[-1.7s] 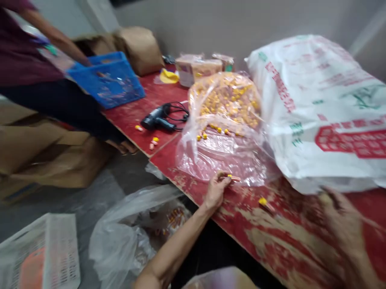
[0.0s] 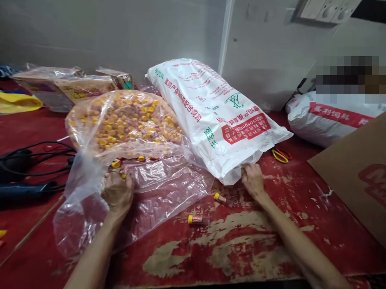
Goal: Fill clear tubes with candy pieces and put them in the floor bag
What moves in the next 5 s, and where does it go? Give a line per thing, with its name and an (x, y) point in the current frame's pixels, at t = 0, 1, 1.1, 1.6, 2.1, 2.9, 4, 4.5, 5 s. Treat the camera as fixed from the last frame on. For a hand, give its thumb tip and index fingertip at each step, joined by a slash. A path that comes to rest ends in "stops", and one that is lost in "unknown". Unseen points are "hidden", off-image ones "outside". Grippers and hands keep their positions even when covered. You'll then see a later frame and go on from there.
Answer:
yellow-capped pink candy: hidden (180, 213) (176, 213) (212, 223) (217, 230) hidden (219, 200) stops
yellow-capped pink candy: hidden hidden hidden hidden hidden hidden (175, 214) (188, 220) (211, 232)
clear plastic tube: hidden hidden (243, 169) (243, 211) (225, 233) hidden (224, 201) stops
clear plastic tube: hidden hidden hidden hidden hidden hidden hidden (252, 185) (225, 224)
left hand: (130, 172)/(125, 170) (172, 226)/(175, 217) (174, 224)/(176, 216) (212, 237)/(208, 229) (213, 245)/(211, 235) (165, 187)/(171, 183) (170, 224)/(169, 219) (184, 240)/(180, 231) (204, 259)/(203, 248)

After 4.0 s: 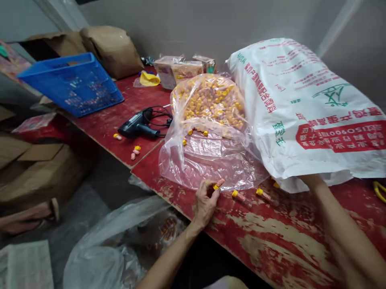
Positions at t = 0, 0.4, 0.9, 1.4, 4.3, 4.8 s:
yellow-capped pink candy: (218, 185) (227, 197) (247, 221) (251, 224) (267, 206) (267, 206)
clear plastic tube: hidden (310, 203) (262, 219) (257, 223) (273, 211) (273, 211)
left hand: (218, 189)/(218, 185) (228, 205)/(226, 197) (241, 229)/(243, 221) (247, 235)/(255, 220) (189, 147)/(190, 146) (206, 147)/(206, 145)
right hand: (288, 161)/(287, 162) (307, 196)/(309, 193) (262, 233)/(257, 226) (253, 231)/(247, 224) unknown

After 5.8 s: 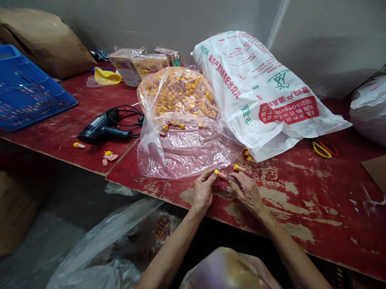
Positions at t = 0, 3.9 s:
yellow-capped pink candy: (221, 174) (250, 175)
clear plastic tube: (232, 179) (255, 178)
left hand: (219, 174)/(216, 170) (201, 166)/(198, 163)
right hand: (231, 181)/(228, 176) (264, 149)/(267, 147)

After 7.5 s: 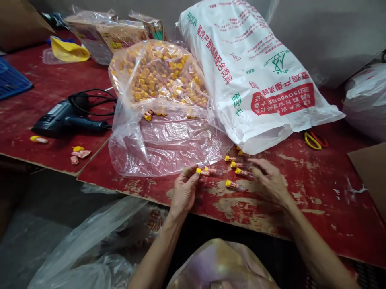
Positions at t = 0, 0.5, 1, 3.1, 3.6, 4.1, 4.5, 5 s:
yellow-capped pink candy: (242, 172) (242, 172) (242, 172) (242, 172) (242, 172) (242, 172) (243, 172) (247, 183)
yellow-capped pink candy: (232, 185) (232, 185) (232, 185) hidden hidden hidden (219, 204) (220, 210)
yellow-capped pink candy: (203, 172) (220, 189) (225, 196) hidden hidden (215, 200) (212, 204) (212, 208)
clear plastic tube: (248, 174) (248, 174) (248, 174) (248, 174) (248, 174) (248, 174) (247, 174) (252, 185)
clear plastic tube: (238, 187) hidden hidden hidden hidden hidden (223, 210) (224, 219)
clear plastic tube: hidden (240, 193) (237, 194) hidden hidden hidden (214, 211) (214, 216)
left hand: (200, 173)/(197, 166) (217, 194)/(212, 186) (222, 201)/(217, 191) unknown
right hand: (252, 166)/(248, 159) (237, 192)/(234, 182) (238, 197)/(244, 191) unknown

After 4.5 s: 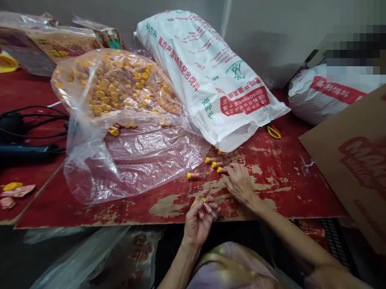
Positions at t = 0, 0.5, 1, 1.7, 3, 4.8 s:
yellow-capped pink candy: (218, 165) (218, 165) (218, 165) (218, 172) (224, 186) (128, 283)
yellow-capped pink candy: (223, 170) (228, 179) (234, 188) (207, 211) (209, 211) (130, 280)
yellow-capped pink candy: (206, 206) (207, 213) (205, 205) (201, 215) (203, 214) (130, 283)
yellow-capped pink candy: (198, 208) (199, 212) (199, 212) (196, 219) (197, 216) (130, 284)
clear plastic tube: (222, 164) (222, 164) (222, 164) (221, 170) (229, 187) (132, 279)
clear plastic tube: (227, 171) (233, 180) (239, 189) (212, 217) (214, 216) (136, 275)
clear plastic tube: (211, 211) (213, 220) (210, 213) (205, 221) (207, 221) (136, 279)
clear plastic tube: (201, 214) (202, 219) (203, 218) (200, 225) (201, 223) (134, 284)
left hand: (205, 201)/(207, 191) (209, 204)/(209, 192) (202, 197)/(207, 188) (199, 204)/(203, 196) (205, 206)/(207, 195) (133, 260)/(128, 269)
right hand: (221, 177)/(221, 172) (245, 184)/(252, 189) (234, 186)/(234, 190) (220, 172)/(222, 167) (228, 190)/(224, 183) (209, 169)/(210, 164)

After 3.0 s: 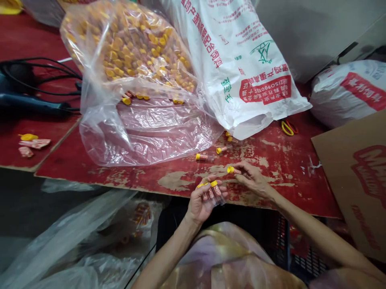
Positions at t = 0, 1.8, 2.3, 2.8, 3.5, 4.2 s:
clear tube with yellow-capped candy: (203, 157) (203, 157) (203, 157) (203, 157) (218, 165) (210, 181)
yellow-capped pink candy: (222, 150) (220, 152) (240, 173) (224, 179) (191, 190) (199, 185)
yellow-capped pink candy: (234, 170) (133, 237) hidden hidden hidden hidden
yellow-capped pink candy: (216, 189) (135, 235) hidden hidden hidden hidden
yellow-capped pink candy: (210, 192) (135, 236) hidden hidden hidden hidden
yellow-capped pink candy: (203, 193) (134, 238) hidden hidden hidden hidden
clear plastic tube: (226, 149) (223, 152) hidden hidden (195, 200) hidden
clear plastic tube: (239, 172) (136, 235) hidden hidden hidden hidden
clear plastic tube: (219, 196) (137, 234) hidden hidden hidden hidden
clear plastic tube: (212, 198) (139, 235) hidden hidden hidden hidden
clear plastic tube: (206, 199) (137, 238) hidden hidden hidden hidden
left hand: (212, 185)/(214, 176) (137, 220)/(133, 226) (143, 205)/(142, 208) (217, 186)/(218, 188) (205, 186)/(200, 181) (206, 179)/(208, 174)
right hand: (236, 176)/(232, 169) (218, 153)/(219, 149) (242, 173)/(245, 172) (237, 171)/(236, 174) (216, 165)/(220, 166) (215, 179)/(211, 179)

